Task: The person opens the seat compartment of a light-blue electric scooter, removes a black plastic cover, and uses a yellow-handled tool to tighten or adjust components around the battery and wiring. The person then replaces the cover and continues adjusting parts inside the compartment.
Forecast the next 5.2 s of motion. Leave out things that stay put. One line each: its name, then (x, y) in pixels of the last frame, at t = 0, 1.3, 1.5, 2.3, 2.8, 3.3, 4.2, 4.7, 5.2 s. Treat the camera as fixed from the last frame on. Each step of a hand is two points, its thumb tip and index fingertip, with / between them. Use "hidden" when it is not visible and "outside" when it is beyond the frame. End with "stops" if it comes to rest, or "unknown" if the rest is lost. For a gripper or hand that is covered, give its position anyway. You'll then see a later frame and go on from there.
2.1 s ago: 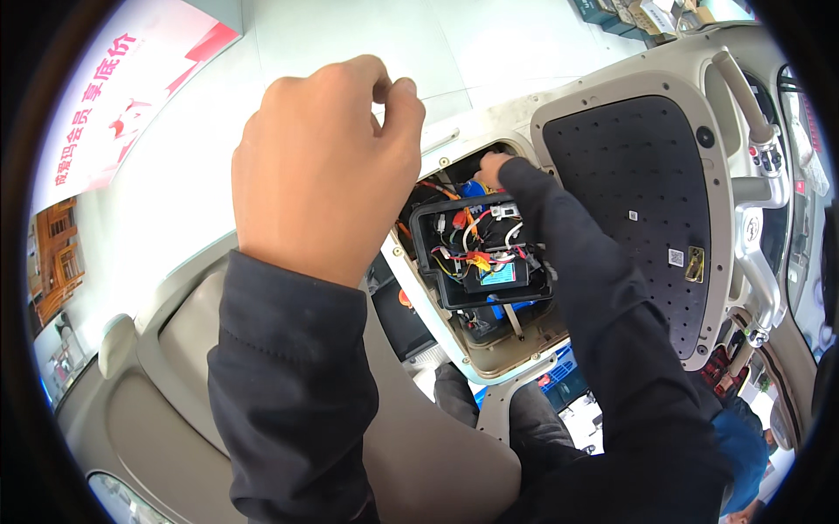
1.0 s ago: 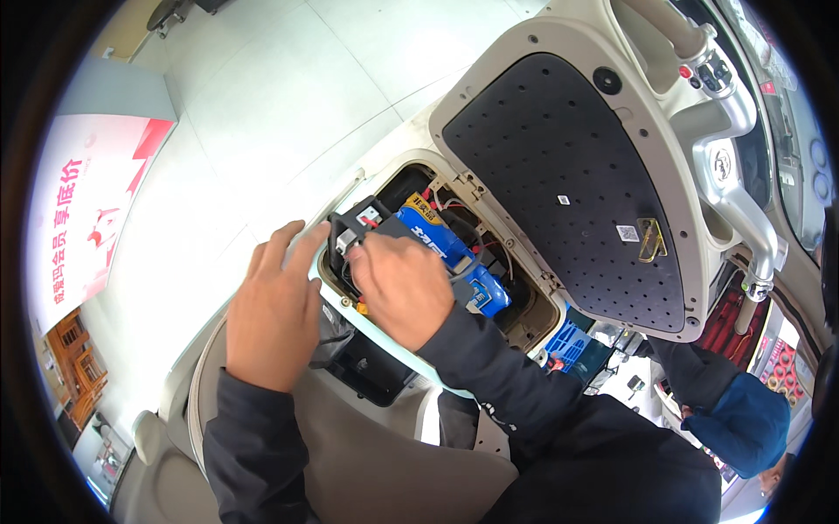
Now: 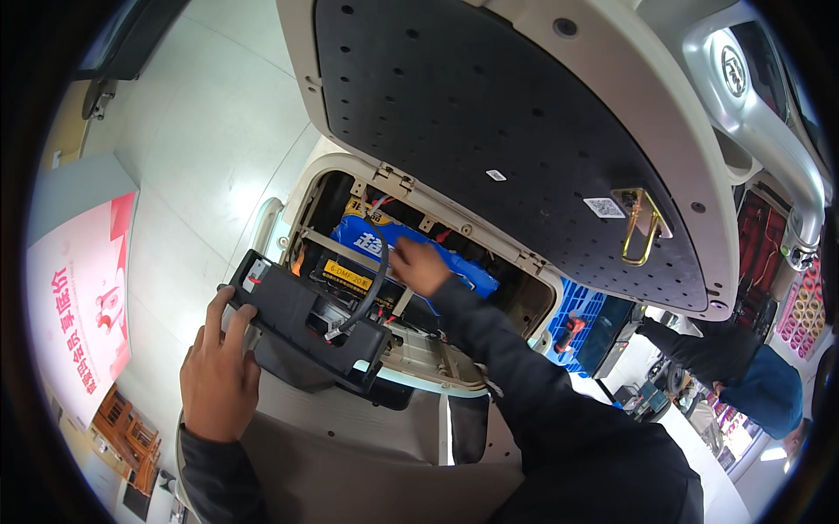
right hand: (382, 253)/(395, 258) (303, 243)/(300, 231) (302, 244)/(301, 235) (315, 243)/(303, 232) (330, 238)/(313, 234) (317, 236)/(306, 236) (302, 240)/(305, 229) (306, 242)/(303, 228) (316, 255)/(315, 244)

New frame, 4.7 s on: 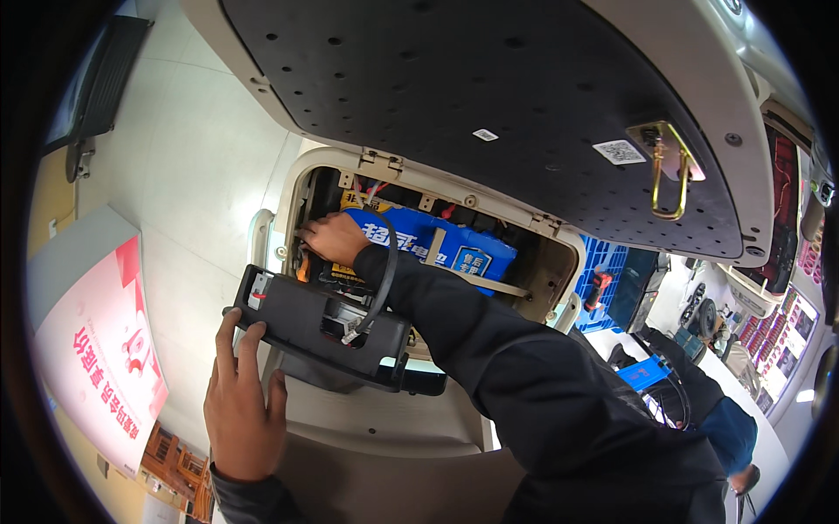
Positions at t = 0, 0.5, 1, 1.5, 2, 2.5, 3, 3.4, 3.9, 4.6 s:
black plastic tray with wiring: (321, 327) (326, 318) (338, 303) (387, 285) stops
yellow T-handle socket wrench: hidden hidden hidden hidden hidden (405, 478) (399, 477) outside hidden (584, 327)
left hand: (270, 382)/(256, 332) (273, 379)/(260, 326) (279, 344)/(274, 301) (358, 276)/(357, 232) outside (409, 480)/(399, 488) (407, 476)/(407, 475) outside unknown
right hand: (309, 246)/(303, 232) (321, 257)/(318, 246) (516, 298)/(522, 295) (501, 293)/(506, 287) (518, 257)/(522, 250) (515, 268)/(513, 263) (589, 326)/(588, 323) (631, 472)/(632, 473) outside (585, 332)/(587, 327)

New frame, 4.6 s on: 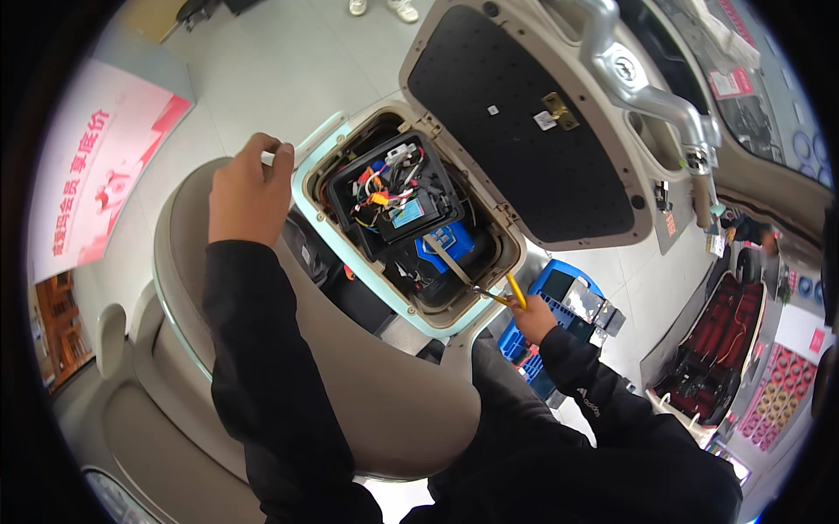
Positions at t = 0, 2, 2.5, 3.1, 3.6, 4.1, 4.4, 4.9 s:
yellow T-handle socket wrench: (509, 301) (474, 303) (490, 312) (471, 303) (467, 308) (477, 309) stops
left hand: (282, 147)/(271, 153) (460, 352)/(455, 348) (474, 329)/(462, 319) (481, 301)/(474, 335) (484, 316)/(458, 336) (486, 334)/(495, 325) (473, 322)/(464, 312) (493, 331)/(487, 317)
right hand: (509, 300)/(511, 307) (463, 318)/(467, 305) (496, 320)/(497, 300) (460, 314)/(472, 291) (463, 312)/(470, 299) (461, 309)/(469, 289) (468, 306)/(476, 302) (467, 311)/(473, 299)

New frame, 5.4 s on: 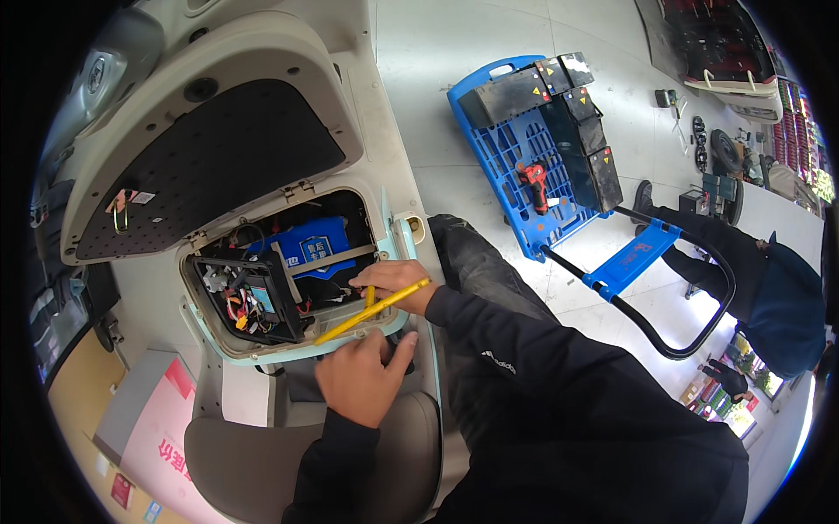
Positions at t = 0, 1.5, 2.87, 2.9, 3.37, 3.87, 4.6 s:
yellow T-handle socket wrench: (371, 301) (382, 314) (371, 315) (375, 316) (379, 301) (379, 307) (382, 310)
left hand: (393, 324)/(378, 353) (397, 338)/(397, 385) (363, 333)/(369, 300) (361, 337)/(359, 303) (377, 335)/(347, 352) (385, 328)/(367, 330) (390, 324)/(361, 345)
right hand: (370, 291)/(357, 280) (368, 302)/(367, 296) (380, 304)/(364, 297) (379, 304)/(363, 297) (377, 291)/(366, 281) (379, 294)/(369, 288) (374, 301)/(371, 292)

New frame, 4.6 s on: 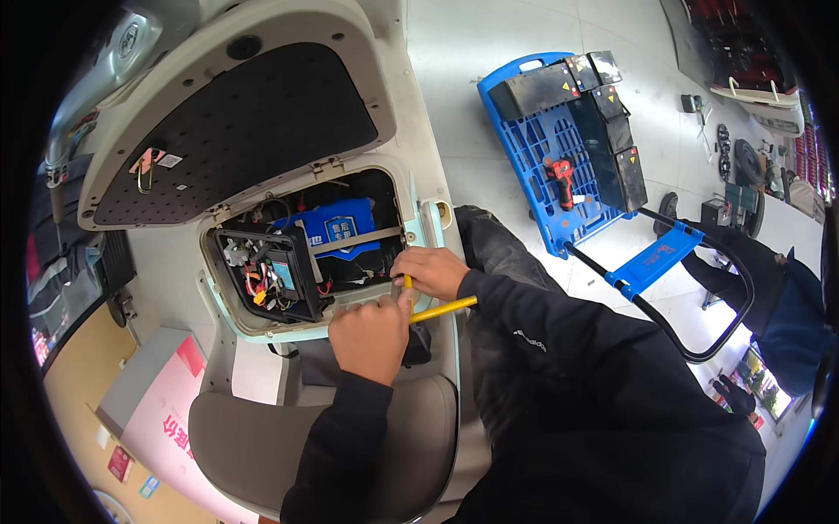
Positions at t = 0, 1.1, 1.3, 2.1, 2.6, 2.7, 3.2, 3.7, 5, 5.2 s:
yellow T-handle socket wrench: (409, 290) (394, 278) (393, 301) (383, 338) (232, 341) (226, 338) (194, 359) (172, 362) (159, 353) (160, 351)
left hand: (417, 303)/(385, 323) (377, 282)/(384, 325) (384, 318)/(386, 376) (383, 359)/(360, 350) (237, 370)/(237, 393) (230, 368)/(230, 395) (192, 368)/(203, 367) (178, 374)/(188, 377) (188, 371)/(186, 365) (189, 369)/(187, 364)
right hand: (400, 282)/(398, 273) (389, 272)/(385, 264) (392, 287)/(384, 281) (376, 341)/(362, 330) (379, 195)/(374, 189) (382, 191)/(382, 189) (394, 197)/(391, 191) (423, 214)/(420, 212) (430, 209)/(427, 202) (429, 210)/(430, 203)

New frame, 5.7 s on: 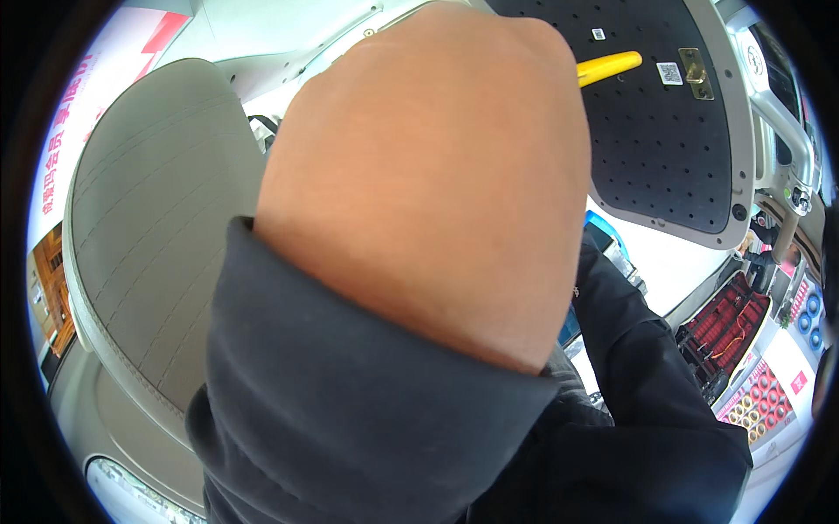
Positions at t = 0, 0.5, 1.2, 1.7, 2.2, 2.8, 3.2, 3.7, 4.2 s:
yellow T-handle socket wrench: (596, 69) (596, 74) (590, 78) (582, 132) (528, 274) (537, 280) (536, 271) (552, 267) (534, 275)
left hand: (537, 132)/(503, 97) (535, 129)/(504, 96) (507, 141)/(512, 104) (549, 172)/(514, 133) (532, 356)/(533, 339) (496, 276)/(520, 233) (506, 286)/(519, 257) (491, 286)/(494, 273) (470, 273)/(490, 249)
right hand: (518, 217)/(532, 211) (509, 222)/(522, 213) (506, 229)/(508, 227) (512, 223)/(513, 224) (532, 355)/(542, 292) (536, 310)/(539, 290) (533, 306)/(535, 285) (555, 295)/(555, 290) (528, 286)/(519, 272)

